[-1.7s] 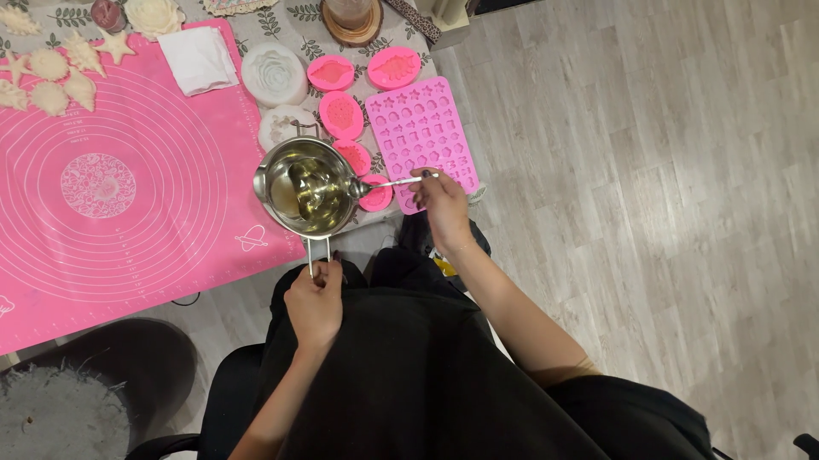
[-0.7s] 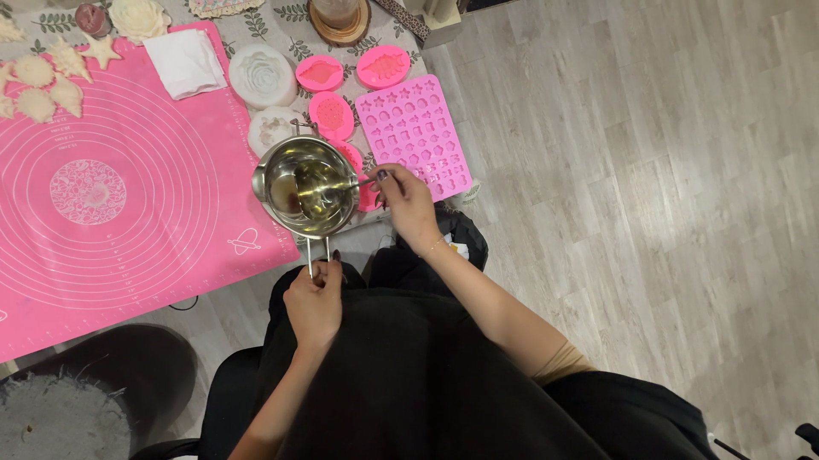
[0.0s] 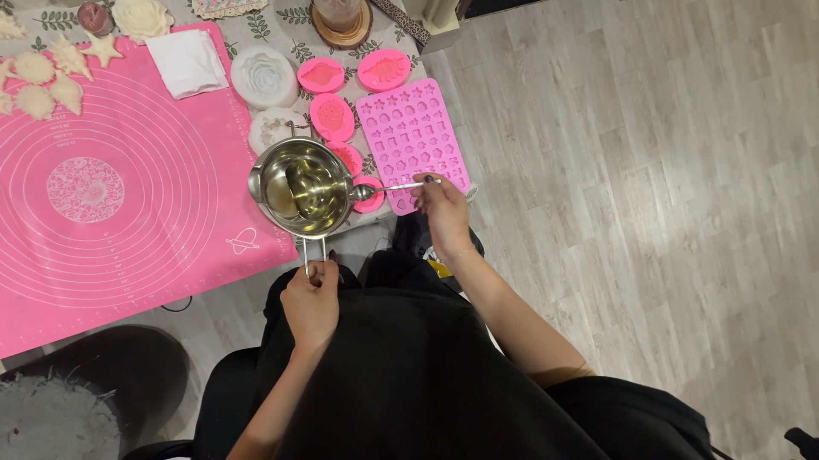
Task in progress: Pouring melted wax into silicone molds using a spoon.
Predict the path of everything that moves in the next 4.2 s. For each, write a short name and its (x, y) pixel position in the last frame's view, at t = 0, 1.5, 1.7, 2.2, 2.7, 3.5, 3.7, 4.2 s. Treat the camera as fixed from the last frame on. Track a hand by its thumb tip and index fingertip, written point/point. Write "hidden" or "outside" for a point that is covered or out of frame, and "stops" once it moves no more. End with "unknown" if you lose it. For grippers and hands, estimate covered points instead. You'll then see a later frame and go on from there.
small metal spoon: (394, 187) (375, 186) (398, 182) (399, 191) (357, 183) (397, 190) (397, 191) (384, 176)
right hand: (429, 183)/(415, 179) (407, 180)/(393, 176) (432, 179)/(418, 175) (414, 198)/(404, 189) (382, 175)/(370, 173) (432, 187)/(419, 183) (414, 194)/(404, 188) (419, 172)/(405, 169)

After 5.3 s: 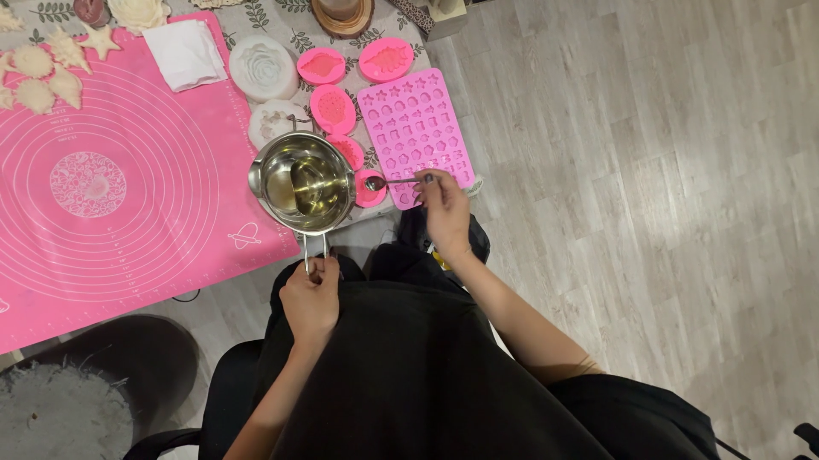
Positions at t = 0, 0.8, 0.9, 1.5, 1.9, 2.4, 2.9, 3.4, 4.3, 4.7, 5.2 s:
small metal spoon: (403, 180) (356, 180) (360, 184) (401, 181) (391, 188) (356, 175) (389, 179) (402, 180) (357, 180) (375, 183) (404, 182)
right hand: (429, 182)/(419, 174) (383, 173)/(370, 171) (390, 175)/(377, 173) (430, 177)/(418, 173) (404, 196)/(391, 186) (381, 169)/(368, 166) (422, 174)/(409, 171) (427, 178)/(417, 173) (380, 174)/(368, 172) (408, 178)/(395, 175) (433, 182)/(421, 175)

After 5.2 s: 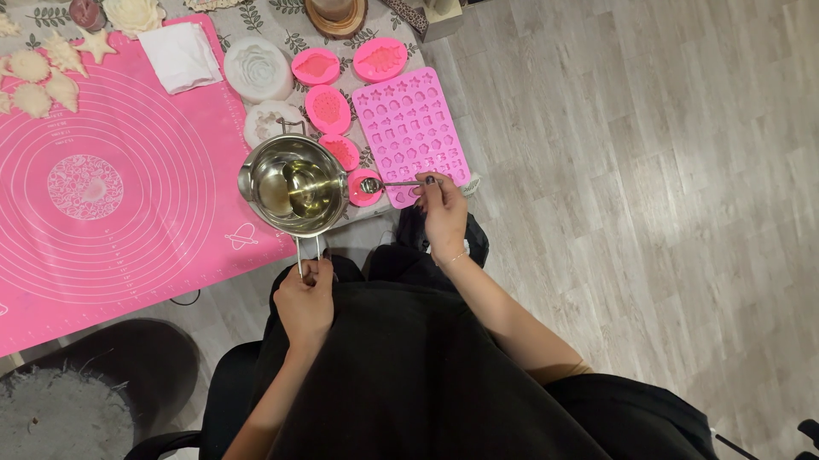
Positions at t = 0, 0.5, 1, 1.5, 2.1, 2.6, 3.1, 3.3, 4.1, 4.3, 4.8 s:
steel melting pot with handle: (294, 187) (291, 188) (303, 188) (309, 187) (296, 191) (288, 192) (287, 193) (288, 194) (255, 210) (238, 216) (216, 201)
small metal spoon: (401, 183) (384, 193) (355, 176) (374, 180) (402, 184) (392, 186) (380, 198) (387, 189) (435, 182) (429, 184) (340, 165)
left hand: (325, 258)/(325, 273) (322, 260)/(323, 274) (328, 262)/(329, 273) (331, 261)/(332, 272) (324, 262)/(326, 277) (319, 263)/(321, 277) (319, 264)/(320, 278) (318, 265)/(321, 279) (296, 281)/(302, 298) (281, 284)/(288, 301) (254, 272)/(263, 287)
right hand: (429, 183)/(418, 176) (400, 209)/(387, 197) (380, 171)/(366, 167) (407, 174)/(392, 171) (428, 181)/(416, 177) (412, 186)/(402, 181) (396, 218)/(382, 204) (410, 200)/(398, 189) (470, 188)/(458, 181) (462, 187)/(452, 180) (381, 166)/(366, 160)

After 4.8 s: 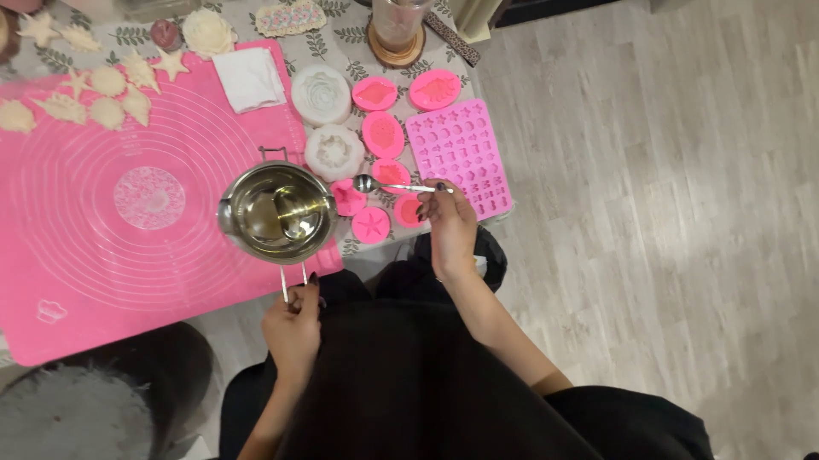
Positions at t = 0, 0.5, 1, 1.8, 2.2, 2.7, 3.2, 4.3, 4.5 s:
steel melting pot with handle: (279, 215) (292, 201) (299, 199) (300, 202) (300, 206) (299, 207) (286, 214) (302, 210) (301, 209)
small metal spoon: (401, 187) (413, 198) (441, 198) (432, 196) (356, 194) (356, 200) (397, 192) (349, 203) (351, 205)
left hand: (312, 286)/(319, 300) (314, 274)/(314, 283) (330, 269)/(331, 281) (331, 271)/(333, 285) (331, 274)/(335, 288) (331, 275)/(335, 286) (324, 280)/(329, 294) (335, 278)/(338, 291) (337, 278)/(340, 292)
right hand: (441, 190)/(426, 183) (448, 203)/(436, 197) (477, 202)/(463, 196) (464, 202)/(454, 193) (382, 188)/(370, 185) (386, 191)/(372, 191) (428, 189)/(415, 185) (374, 196)/(363, 194) (379, 198)/(366, 196)

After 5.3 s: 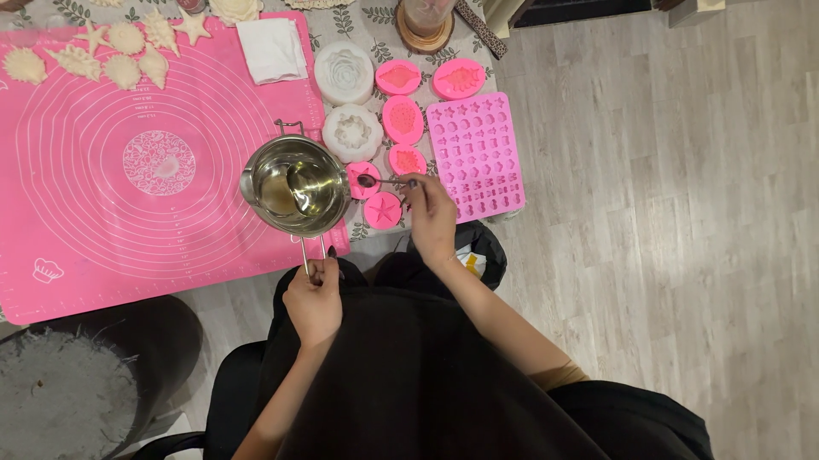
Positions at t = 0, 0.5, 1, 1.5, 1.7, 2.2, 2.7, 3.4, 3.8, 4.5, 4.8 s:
small metal spoon: (394, 181) (387, 169) (359, 187) (393, 177) (399, 179) (387, 184) (380, 170) (359, 183) (401, 179) (382, 185) (367, 169)
right hand: (415, 185)/(404, 178) (424, 169)/(409, 164) (386, 181)/(372, 180) (427, 178)/(414, 172) (431, 180)/(417, 176) (410, 197)/(400, 183) (420, 172)/(405, 166) (391, 178)/(377, 175) (433, 178)/(420, 173) (405, 196)/(394, 183) (401, 168)/(387, 162)

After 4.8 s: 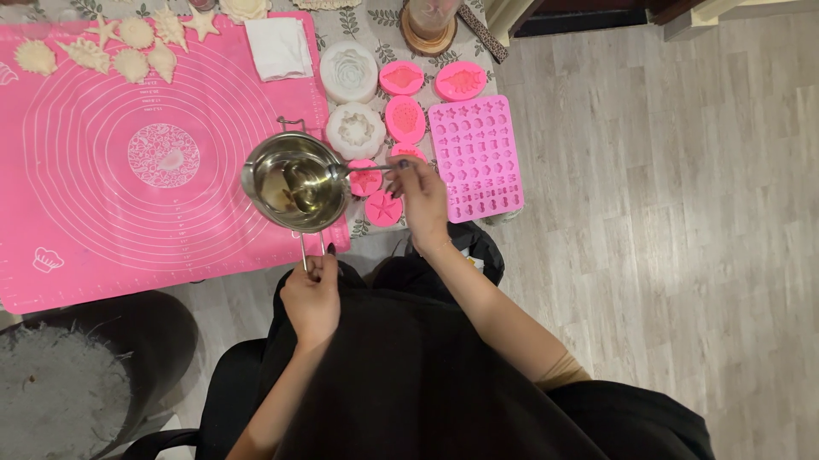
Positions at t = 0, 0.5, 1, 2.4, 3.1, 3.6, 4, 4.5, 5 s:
small metal spoon: (370, 167) (353, 183) (395, 174) (342, 175) (392, 172) (389, 173) (381, 176) (342, 182) (380, 175)
right hand: (403, 167)/(389, 161) (381, 176)/(368, 174) (428, 171)/(414, 168) (367, 172)/(357, 167) (426, 171)/(413, 166) (412, 176)/(403, 169) (399, 189)/(389, 175) (368, 181)/(357, 176) (413, 173)/(400, 170)

